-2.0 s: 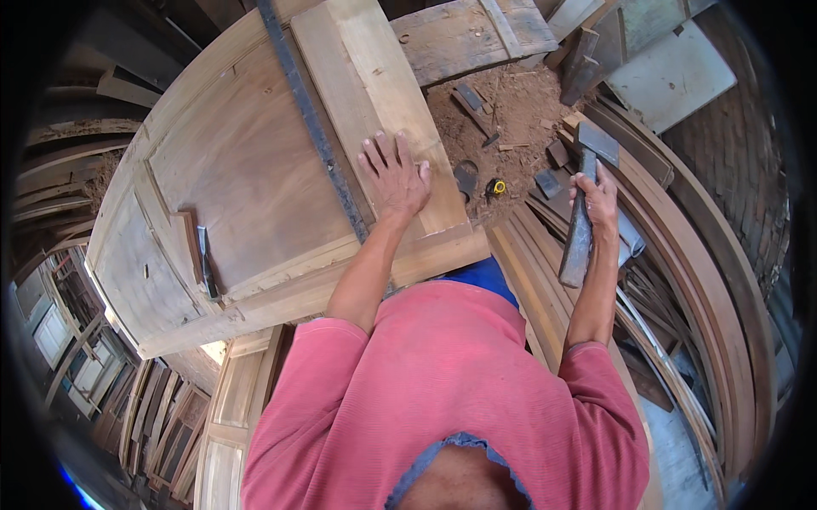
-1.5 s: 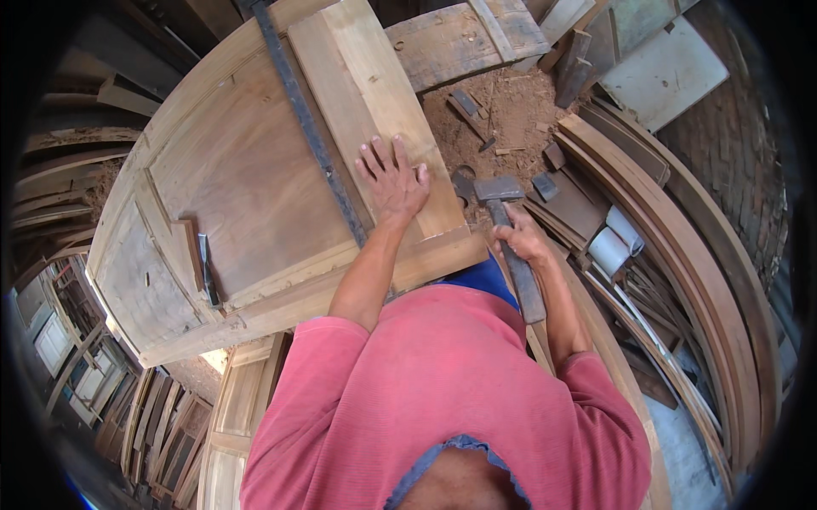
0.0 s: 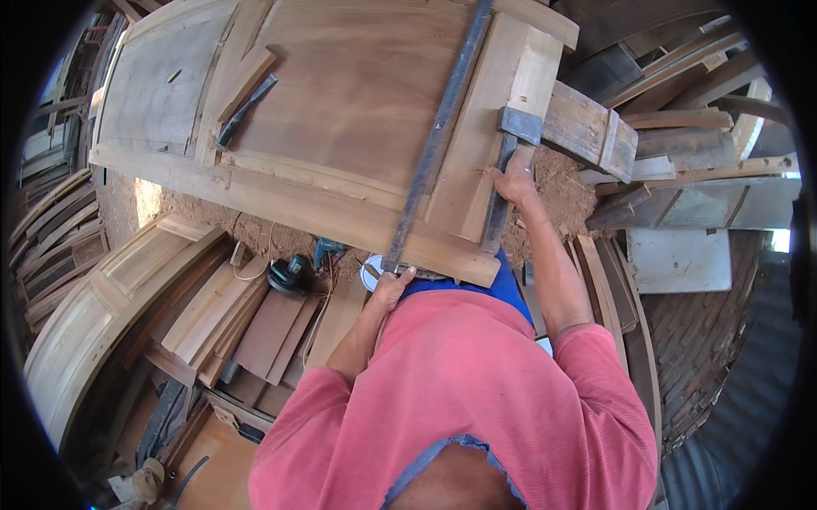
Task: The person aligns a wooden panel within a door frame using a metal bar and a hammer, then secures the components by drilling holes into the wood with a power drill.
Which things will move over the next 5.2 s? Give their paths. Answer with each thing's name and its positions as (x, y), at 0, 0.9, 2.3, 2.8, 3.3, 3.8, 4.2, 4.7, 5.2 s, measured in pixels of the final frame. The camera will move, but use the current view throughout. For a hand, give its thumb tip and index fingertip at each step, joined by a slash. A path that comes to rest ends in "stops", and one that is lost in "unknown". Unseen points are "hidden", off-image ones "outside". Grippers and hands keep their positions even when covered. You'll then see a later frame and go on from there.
square-headed hammer with dark handle: (504, 172) (496, 137) (495, 129) stops
long metal bar clamp: (440, 127) (433, 110) (433, 110) (433, 110) (436, 118) (455, 114) (455, 111) (457, 109) (463, 105)
left hand: (412, 268)/(413, 267) (421, 276)/(426, 264) (423, 277)/(432, 269) (481, 71)/(454, 49) (531, 55)/(515, 38) stops
right hand: (490, 171)/(517, 152) (493, 147)/(506, 132) (509, 135)/(510, 130) (559, 1)/(559, 5) outside outside outside outside outside

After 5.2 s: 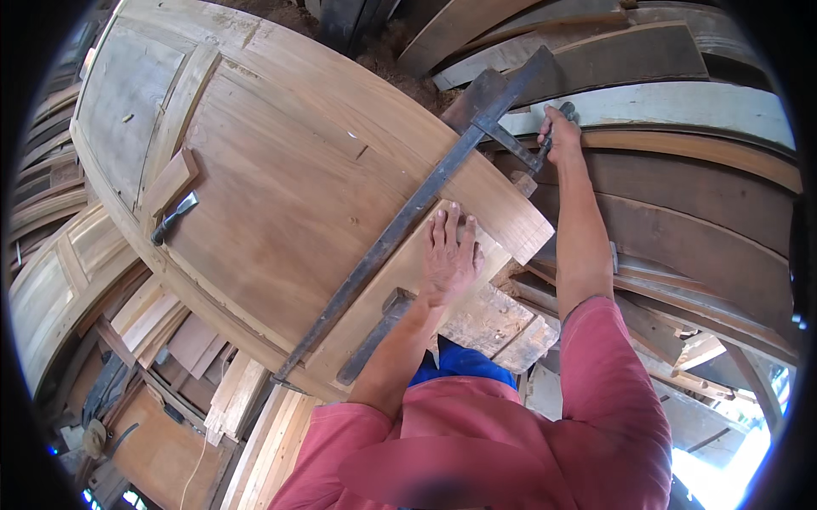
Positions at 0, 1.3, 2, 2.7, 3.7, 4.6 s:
square-headed hammer with dark handle: (379, 331) (379, 331) (379, 331) (376, 338) (296, 432) (305, 439)
long metal bar clamp: (408, 214) (411, 212) (408, 210) (359, 247) stops
left hand: (475, 248)/(470, 220) (473, 251)/(468, 221) (474, 247)/(468, 219) (312, 385)/(294, 391) (371, 367)/(372, 358) (368, 351)/(369, 344)
right hand: (544, 106)/(544, 114) (560, 109)/(550, 110) (550, 110)/(549, 118) (396, 311)/(407, 294) (304, 404)/(287, 391) (311, 431)/(311, 426)

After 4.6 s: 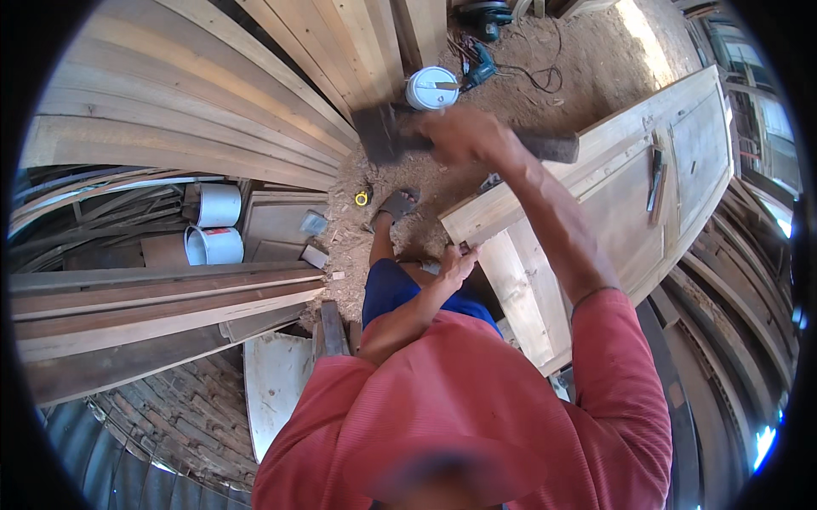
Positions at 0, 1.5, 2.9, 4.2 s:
square-headed hammer with dark handle: (447, 138) (512, 319) (506, 313) (457, 318)
left hand: (479, 247)/(478, 245) (464, 227)/(458, 170) (453, 184)/(452, 194) (460, 177)/(457, 186)
right hand: (443, 149)/(426, 135) (495, 312)/(498, 309) (490, 303)/(487, 301) (469, 294)/(463, 296)

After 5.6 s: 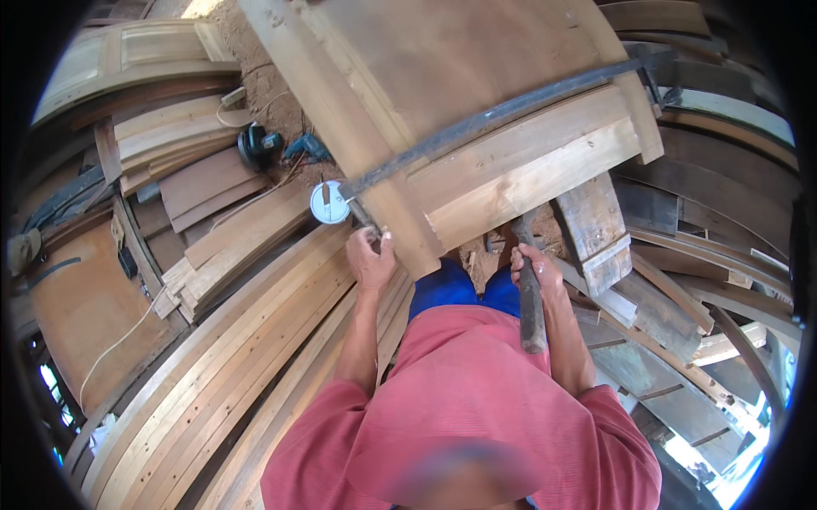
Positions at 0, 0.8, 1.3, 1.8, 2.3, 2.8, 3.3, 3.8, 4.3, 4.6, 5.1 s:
square-headed hammer with dark handle: (527, 274) (643, 280) (629, 231) (628, 211) (694, 160) (671, 160) (590, 229) (598, 227) stops
long metal bar clamp: (492, 116) (492, 116) (492, 116) (492, 116) (492, 116) (492, 116) (492, 116) (492, 116) (520, 111) (533, 112) (551, 105)
left hand: (390, 237)/(368, 230) (554, 147)/(557, 116) (556, 147)/(558, 115) (555, 148)/(558, 117) (553, 148)/(556, 119) (553, 145)/(555, 116) (561, 140)/(566, 111) (601, 117)/(611, 98) (596, 126)/(608, 103) stops
right hand: (521, 242)/(519, 253) (650, 267)/(645, 268) (624, 213)/(620, 216) (614, 195)/(612, 200) (686, 159)/(691, 151) (663, 170)/(663, 164) (577, 245)/(581, 234) (663, 112)/(658, 112) (662, 80)/(661, 84) (658, 80)/(660, 88) (664, 84)/(655, 83)

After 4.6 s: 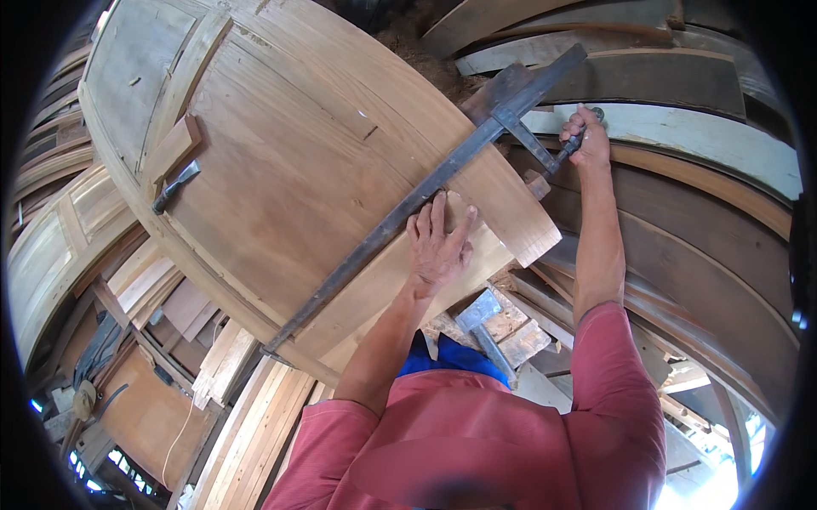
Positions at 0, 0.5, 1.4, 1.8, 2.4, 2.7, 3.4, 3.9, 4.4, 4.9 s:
square-headed hammer with dark handle: (485, 334) (485, 334) (485, 334) (497, 336) (265, 393) (243, 409) (342, 400) (369, 365) (374, 356) (367, 360)
long metal bar clamp: (420, 195) (423, 198) (332, 272) stops
left hand: (463, 243)/(474, 210) (465, 241)/(474, 208) (453, 270)/(447, 250) (381, 354)/(389, 344) (357, 339)/(359, 330) (359, 333)/(359, 323) (358, 340)/(359, 330) (361, 340)/(362, 333) (357, 339)/(359, 332) (332, 366)/(341, 360)
right hand: (579, 104)/(582, 116) (587, 109)/(574, 110) (525, 302)/(534, 297) (502, 324)/(507, 324) (276, 388)/(263, 376) (256, 412)/(245, 406) (361, 391)/(358, 376) (389, 356)/(389, 341) (392, 343)/(392, 332) (389, 354)/(393, 341)

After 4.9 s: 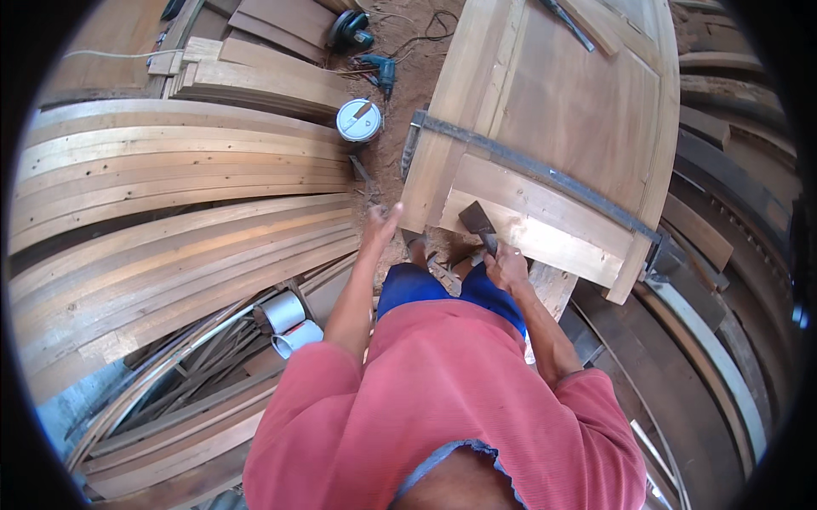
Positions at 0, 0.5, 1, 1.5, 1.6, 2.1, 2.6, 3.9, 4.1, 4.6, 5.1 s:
square-headed hammer with dark handle: (489, 240) (474, 244) (470, 240) (512, 282) (518, 295) (522, 297) (539, 320) (542, 314) stops
left hand: (397, 204)/(385, 209) (420, 192)/(418, 196) (418, 190)/(414, 195) (449, 212)/(405, 176) (445, 209)/(404, 176) (426, 195)/(449, 180) (421, 231)/(444, 211) (450, 162)/(457, 119) (442, 147)/(458, 118) (423, 173)/(453, 167) (408, 203)/(441, 200)
right hand: (485, 255)/(495, 251) (473, 254)/(484, 251) (471, 255)/(481, 248) (497, 283)/(501, 288) (502, 291)/(504, 297) (513, 309)/(526, 308) (533, 312)/(534, 317) (532, 239)/(566, 241) (534, 239)/(568, 244) (530, 235)/(565, 239) (531, 233)/(565, 237)

